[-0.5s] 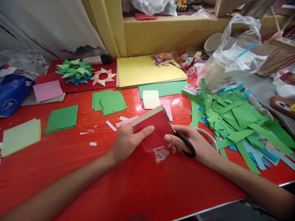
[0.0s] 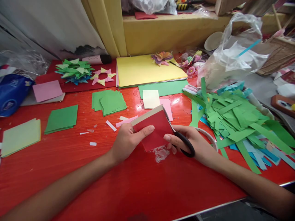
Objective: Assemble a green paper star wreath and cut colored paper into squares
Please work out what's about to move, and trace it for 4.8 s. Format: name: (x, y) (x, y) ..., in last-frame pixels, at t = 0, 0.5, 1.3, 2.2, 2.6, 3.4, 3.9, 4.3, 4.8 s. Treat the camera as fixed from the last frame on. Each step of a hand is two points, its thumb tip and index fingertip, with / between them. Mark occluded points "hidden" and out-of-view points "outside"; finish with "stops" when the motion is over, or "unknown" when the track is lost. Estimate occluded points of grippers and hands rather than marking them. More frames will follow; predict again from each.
black-handled scissors: (176, 133) (175, 133) (176, 134) (182, 123) (178, 131) (184, 133) (181, 138) (182, 137) (179, 137)
red paper square: (153, 130) (153, 130) (155, 132) (156, 137) (152, 136) (143, 115) (136, 112) (136, 111) (141, 116)
cream paper square: (147, 114) (147, 115) (150, 116) (153, 119) (167, 124) (158, 105) (150, 100) (149, 99) (157, 106)
left hand: (153, 128)/(155, 127) (153, 127)/(155, 128) (155, 129)/(155, 132) (157, 132)/(160, 133) (154, 127)/(150, 129) (145, 119)/(146, 121) (140, 115)/(141, 115) (138, 114)/(139, 114) (145, 119)/(146, 122)
right hand: (162, 138)/(169, 146) (162, 138)/(169, 147) (162, 138)/(171, 146) (167, 129)/(171, 129) (165, 139)/(168, 131) (169, 139)/(169, 127) (166, 148)/(167, 139) (167, 146)/(168, 140) (163, 147)/(165, 140)

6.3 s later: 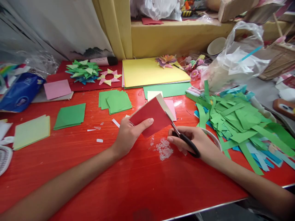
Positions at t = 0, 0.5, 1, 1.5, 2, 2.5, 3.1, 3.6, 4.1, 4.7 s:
black-handled scissors: (180, 135) (180, 136) (180, 134) (181, 134) (182, 132) (182, 132) (188, 109) (181, 117) (180, 112) (180, 112)
red paper square: (151, 117) (152, 120) (154, 122) (157, 126) (160, 128) (160, 130) (147, 115) (154, 120) (158, 128) (164, 122)
cream paper square: (165, 106) (167, 110) (169, 112) (171, 114) (172, 112) hidden hidden hidden hidden hidden
left hand: (154, 119)/(152, 124) (155, 121)/(151, 130) (157, 123)/(157, 127) (160, 127)/(158, 129) (164, 129)/(162, 132) (164, 130)/(162, 135) (151, 117)/(149, 120) (157, 121)/(149, 130) (150, 115)/(150, 122) (155, 118)/(154, 125)
right hand: (166, 141)/(176, 144) (167, 140)/(178, 145) (166, 139)/(179, 144) (166, 140)/(180, 144) (168, 139)/(180, 144) (167, 136)/(181, 145) (182, 117)/(186, 102) (184, 113)/(187, 104) (169, 131)/(171, 140) (180, 117)/(177, 118)

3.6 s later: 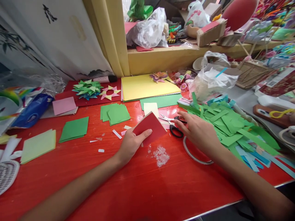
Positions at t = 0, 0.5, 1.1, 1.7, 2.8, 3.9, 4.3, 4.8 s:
red paper square: (150, 129) (153, 136) (159, 130) (159, 133) (161, 137) (161, 133) (164, 138) (161, 134)
cream paper square: hidden hidden hidden (150, 134) (154, 138) (152, 127) (158, 126) (143, 120)
left hand: (152, 130)/(146, 139) (146, 125)/(146, 131) (150, 127)/(150, 133) (150, 127)/(152, 133) (155, 132)/(159, 130) (151, 129)/(152, 135) (153, 134)/(151, 137) (130, 113)/(126, 119)
right hand: (176, 121)/(178, 113) (163, 138)/(166, 147) (172, 125)/(170, 126) (171, 126)/(169, 129) (169, 128)/(167, 132) (173, 125)/(171, 131) (173, 125)/(170, 129) (172, 126)/(172, 131)

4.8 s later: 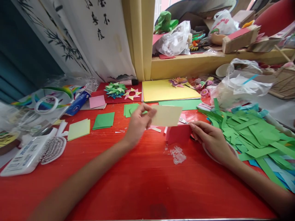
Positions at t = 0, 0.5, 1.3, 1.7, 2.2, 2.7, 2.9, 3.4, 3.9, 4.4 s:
red paper square: (179, 134) (173, 130) (94, 102) (97, 103) stops
cream paper square: (166, 116) (79, 127) (85, 130) (88, 121) (162, 141) (167, 134) (164, 131) (161, 134) (161, 136) (152, 133)
stack of yellow and blue paper squares: (79, 130) (79, 130) (82, 131) (80, 123) (163, 143) (168, 137) (168, 135) (168, 138) stops
left hand: (156, 109)/(151, 114) (72, 124)/(71, 123) (84, 128)/(76, 127) (73, 117)/(78, 114) (159, 131)/(165, 125) (167, 148)/(170, 121) (165, 146)/(165, 119) (162, 147)/(159, 122) (159, 147)/(160, 122) (152, 135)/(153, 122)
right hand: (192, 126)/(190, 132) (179, 118)/(181, 122) (96, 94)/(99, 96) (97, 120)/(98, 114) (158, 140)/(151, 136) unknown

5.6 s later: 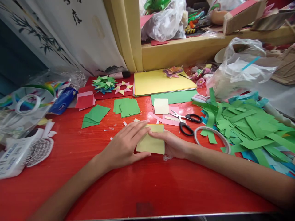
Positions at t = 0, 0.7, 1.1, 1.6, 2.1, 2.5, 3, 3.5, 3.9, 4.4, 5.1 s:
pale yellow paper square: (151, 139) (152, 140) (152, 140) (152, 138) (145, 139) (133, 117) (141, 127) stops
left hand: (149, 153)/(152, 129) (149, 154)/(152, 129) (148, 154)/(151, 129) (146, 149)/(150, 132) (130, 136)/(143, 131) (115, 120)/(131, 115) (126, 130)/(140, 124) (146, 152)/(154, 141) (141, 149)/(152, 145) (146, 153)/(151, 145) (143, 150)/(153, 148)
right hand: (148, 131)/(141, 133) (147, 132)/(141, 132) (148, 132)/(143, 133) (147, 135)/(142, 132) (151, 127)/(139, 129) (153, 126)/(140, 128) (153, 125)/(142, 126) (152, 125)/(140, 128) (152, 126)/(140, 131) stops

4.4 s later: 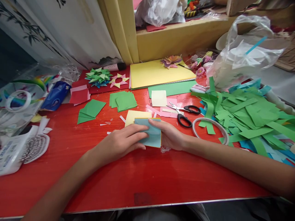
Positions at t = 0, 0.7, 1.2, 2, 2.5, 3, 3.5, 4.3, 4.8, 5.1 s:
cream paper square: hidden hidden hidden hidden hidden hidden hidden (120, 112) (137, 128) (139, 136)
stack of yellow and blue paper squares: (148, 132) (148, 132) (148, 131) (147, 128) (147, 131) (148, 131) (147, 134) (144, 132) (147, 118) (146, 122)
pale yellow paper square: (136, 118) (136, 118) (136, 118) (136, 118) (136, 118) (136, 118) (136, 118) (123, 113) (138, 129) (140, 136)
left hand: (142, 146)/(147, 137) (140, 143)/(149, 141) (137, 139)/(147, 138) (141, 135)/(142, 136) (139, 132)/(144, 124) (140, 132)/(141, 123) (140, 135)/(143, 137) (116, 111)/(112, 104) (134, 124)/(133, 118) (136, 125)/(136, 117)
right hand: (147, 120)/(135, 123) (148, 120)/(135, 124) (148, 120)/(135, 122) (147, 119)/(135, 126) (148, 119)/(135, 120) (147, 119)/(135, 120) (147, 121)/(135, 124) (148, 124)/(138, 124) (148, 124)/(136, 119) (140, 143)/(136, 127)

